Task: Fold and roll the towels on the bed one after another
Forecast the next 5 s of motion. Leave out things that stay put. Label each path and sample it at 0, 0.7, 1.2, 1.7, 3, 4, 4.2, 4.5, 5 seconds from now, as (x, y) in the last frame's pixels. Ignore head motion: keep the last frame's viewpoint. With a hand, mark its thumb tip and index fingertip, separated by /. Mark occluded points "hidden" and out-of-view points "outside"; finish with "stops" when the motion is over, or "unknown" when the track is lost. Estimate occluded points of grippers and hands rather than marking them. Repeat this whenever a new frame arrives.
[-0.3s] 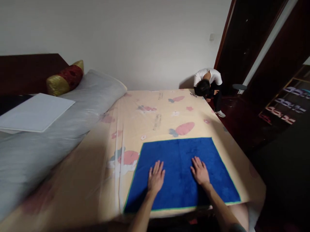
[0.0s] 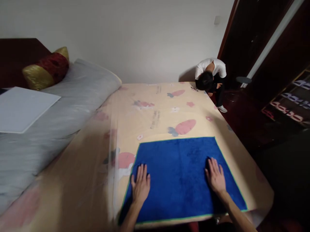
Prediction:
blue towel with green trim: (180, 178) (180, 178) (180, 178) (180, 178) (182, 174) (185, 165) (173, 162) (164, 201) (171, 152)
left hand: (149, 175)/(148, 164) (148, 148)/(145, 142) (151, 169)/(150, 159) (140, 191)/(142, 179) (177, 140)/(178, 138) (92, 141)/(93, 136) unknown
right hand: (205, 170)/(206, 159) (206, 143)/(208, 138) (205, 164)/(207, 154) (200, 181)/(200, 168) unknown

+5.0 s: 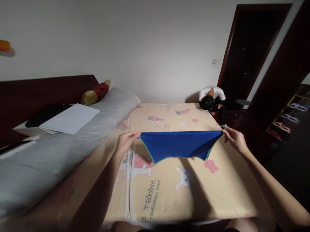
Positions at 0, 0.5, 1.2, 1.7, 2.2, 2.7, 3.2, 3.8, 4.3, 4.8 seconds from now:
blue towel with green trim: (180, 144) (184, 172) (185, 179) stops
left hand: (141, 134)/(140, 134) (152, 192)/(151, 196) (181, 186)/(183, 175) (164, 195)/(161, 183) (183, 188)/(185, 176) (166, 190)/(164, 179) (181, 179)/(181, 170) (181, 170)/(182, 161) (167, 161)/(164, 155) (180, 192)/(180, 179)
right hand: (222, 131)/(222, 135) (222, 184)/(222, 189) (190, 188)/(186, 178) (206, 194)/(208, 181) (186, 191)/(182, 179) (207, 187)/(210, 177) (188, 179)/(188, 171) (184, 172)/(182, 164) (200, 159)/(202, 154) (192, 192)/(192, 180)

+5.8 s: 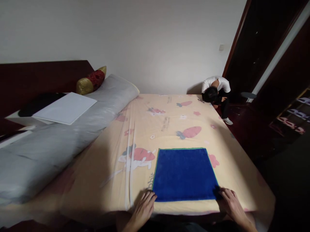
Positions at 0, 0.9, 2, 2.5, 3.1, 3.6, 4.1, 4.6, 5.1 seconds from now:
left hand: (150, 203)/(158, 197) (150, 195)/(151, 194) (161, 189)/(157, 189) (161, 190)/(157, 189) (155, 201)/(165, 194) (151, 198)/(160, 193) unknown
right hand: (223, 201)/(217, 195) (219, 188)/(218, 187) (181, 213)/(175, 197) (203, 206)/(197, 192) (220, 197)/(214, 190) (221, 197)/(213, 190) (217, 184)/(215, 183) (200, 190)/(198, 186) (211, 188)/(210, 189)

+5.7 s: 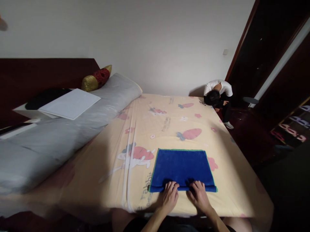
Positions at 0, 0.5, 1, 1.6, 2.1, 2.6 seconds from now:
left hand: (175, 191)/(180, 187) (168, 188)/(171, 185) (170, 190)/(176, 179) (177, 189)/(180, 177) (175, 186)/(181, 175) (159, 182)/(161, 172)
right hand: (191, 191)/(189, 188) (198, 186)/(197, 185) (198, 188)/(191, 182) (187, 189)/(184, 178) (189, 188)/(186, 178) (210, 184)/(211, 174)

